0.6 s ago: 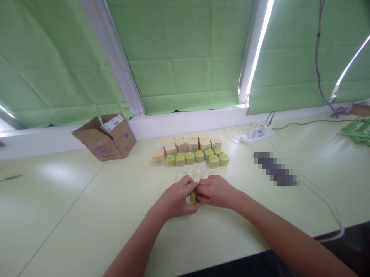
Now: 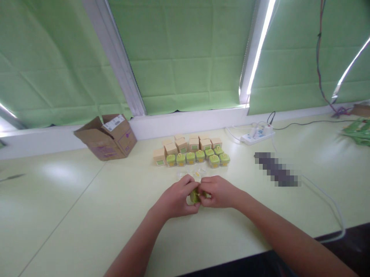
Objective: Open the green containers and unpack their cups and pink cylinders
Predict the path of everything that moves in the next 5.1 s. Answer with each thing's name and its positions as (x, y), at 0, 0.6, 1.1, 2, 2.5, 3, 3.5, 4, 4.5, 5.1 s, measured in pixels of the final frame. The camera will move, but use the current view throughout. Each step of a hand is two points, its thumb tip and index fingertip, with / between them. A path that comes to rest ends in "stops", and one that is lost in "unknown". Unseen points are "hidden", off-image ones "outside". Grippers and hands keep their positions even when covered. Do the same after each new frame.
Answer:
green container lid: (194, 195) (188, 187) (186, 189) (181, 187) (178, 186) (160, 186) (156, 188) (151, 190) stops
left hand: (196, 203)/(200, 194) (188, 194)/(193, 183) (186, 195)/(189, 187) (208, 205)/(210, 197) (202, 200)/(201, 199) (181, 193)/(182, 196) (167, 188)/(173, 187) (191, 196)/(190, 198) (194, 200)/(193, 200) (195, 201)/(193, 201)
right hand: (203, 196)/(204, 197) (214, 189)/(215, 189) (217, 193)/(215, 194) (214, 176)/(217, 181) (213, 177)/(218, 182) (214, 174)/(218, 179) (216, 172)/(218, 176) (217, 170)/(221, 175) (215, 161)/(215, 153) (213, 165)/(214, 159)

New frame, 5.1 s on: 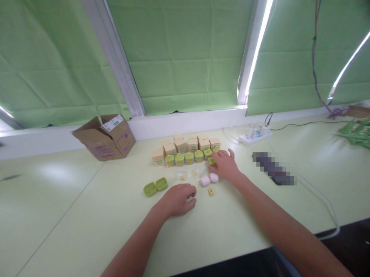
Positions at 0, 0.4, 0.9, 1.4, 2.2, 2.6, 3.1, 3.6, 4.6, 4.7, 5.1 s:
green container lid: (212, 161) (212, 159) (199, 180) (194, 187) (195, 188) (195, 188) (198, 183) (203, 196) stops
clear plastic cup: (212, 164) (212, 164) (199, 186) (188, 191) (188, 192) (187, 191) (185, 191) (184, 189) (183, 179) (182, 179) (182, 175)
pale pink cylinder: hidden hidden hidden hidden hidden hidden (195, 188) (202, 203) stops
small yellow clip: hidden hidden (200, 175) (197, 184) (198, 184) hidden hidden hidden hidden hidden (201, 190)
left hand: (193, 200)/(192, 200) (193, 200)/(191, 201) (197, 198)/(193, 179) (193, 197)/(195, 184) (195, 198)/(195, 189) (194, 199)/(195, 190) (190, 199)/(191, 188) (185, 197)/(186, 185) (185, 184)/(182, 172) (184, 181)/(183, 171) (192, 191)/(192, 194)
right hand: (211, 165)/(212, 159) (209, 164)/(212, 155) (197, 190)/(199, 177) (196, 189)/(197, 187) (198, 187)/(199, 189) (199, 186)/(198, 189) (203, 178)/(203, 182) (204, 187)/(205, 193) (201, 190)/(204, 195) (201, 190)/(203, 195) (205, 184)/(201, 188)

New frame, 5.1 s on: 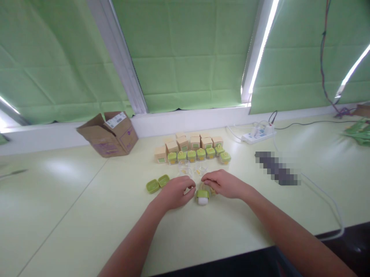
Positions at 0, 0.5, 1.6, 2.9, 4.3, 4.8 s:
green container lid: (202, 194) (202, 194) (201, 189) (197, 184) stops
pale pink cylinder: (203, 201) (203, 201) (202, 197) (202, 188) (202, 189) (203, 185)
left hand: (194, 189)/(194, 191) (193, 204)/(197, 194) (196, 198)/(194, 198) (198, 188)/(199, 186) (194, 193)/(200, 192) (197, 195)/(203, 183)
right hand: (207, 182)/(203, 186) (212, 185)/(217, 192) (209, 188)/(208, 187) (198, 195)/(197, 185) (199, 195)/(199, 187) (201, 191)/(199, 181)

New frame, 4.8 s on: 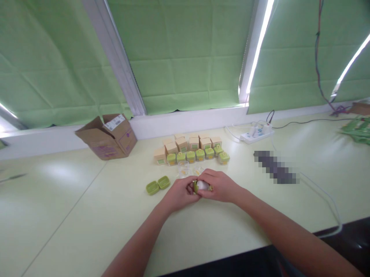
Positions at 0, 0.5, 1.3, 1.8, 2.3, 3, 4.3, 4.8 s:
pale pink cylinder: (202, 185) (206, 178) (224, 170) (223, 173) (224, 174) hidden (224, 174) (224, 174)
left hand: (197, 196)/(203, 183) (197, 195)/(200, 186) (192, 196)/(195, 185) (191, 199)/(194, 185) (190, 201)/(194, 183) (192, 195)/(190, 184) (196, 200)/(195, 193) (197, 201)/(194, 196)
right hand: (201, 192)/(198, 182) (205, 184)/(202, 176) (224, 173)/(224, 171) (223, 176)/(222, 172) (223, 180)/(220, 170) (207, 188)/(210, 190) (199, 193)/(200, 192) (199, 194)/(201, 195)

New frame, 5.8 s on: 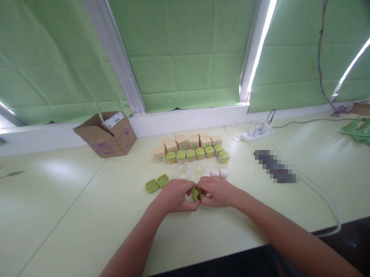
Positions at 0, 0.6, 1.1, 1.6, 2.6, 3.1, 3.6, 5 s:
green container lid: (195, 194) (192, 190) (179, 187) (175, 184) (167, 174) stops
small yellow clip: hidden (209, 183) (212, 187) (213, 187) (218, 190) stops
left hand: (194, 202)/(192, 198) (191, 199)/(187, 193) (179, 196)/(179, 183) (175, 192)/(175, 179) (169, 178)/(165, 174) (171, 176)/(164, 167) (191, 186)/(188, 191) (195, 196)/(190, 199)
right hand: (201, 196)/(201, 196) (213, 181)/(213, 182) (216, 187)/(219, 190) (217, 187)/(220, 192) (216, 185)/(221, 191) (216, 182)/(220, 189) (211, 181)/(218, 186) (219, 161)/(228, 157)

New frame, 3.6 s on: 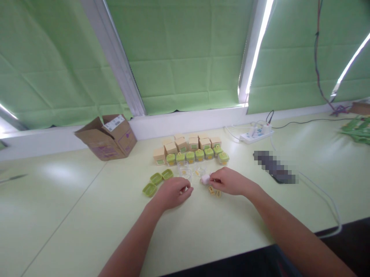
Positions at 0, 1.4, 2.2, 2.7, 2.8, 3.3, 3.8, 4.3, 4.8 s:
green container lid: (223, 156) (223, 156) (219, 157) (203, 180) (201, 182) (199, 185) (198, 188) stops
clear plastic cup: (223, 162) (223, 161) (221, 163) (203, 186) (200, 189) (197, 192) (192, 192) stops
left hand: (191, 188)/(188, 193) (195, 198)/(190, 201) (194, 198)/(190, 201) (198, 198)/(195, 187) (199, 197)/(194, 189) (197, 197)/(198, 188) (199, 200)/(196, 192) (198, 199)/(194, 194) (198, 199)/(191, 195)
right hand: (211, 182)/(218, 187) (218, 162)/(227, 159) (215, 164)/(221, 158) (200, 194)/(206, 182) (197, 198)/(203, 184) (197, 198)/(203, 187) (198, 190)/(198, 185) (200, 186)/(200, 188) (200, 186)/(201, 188)

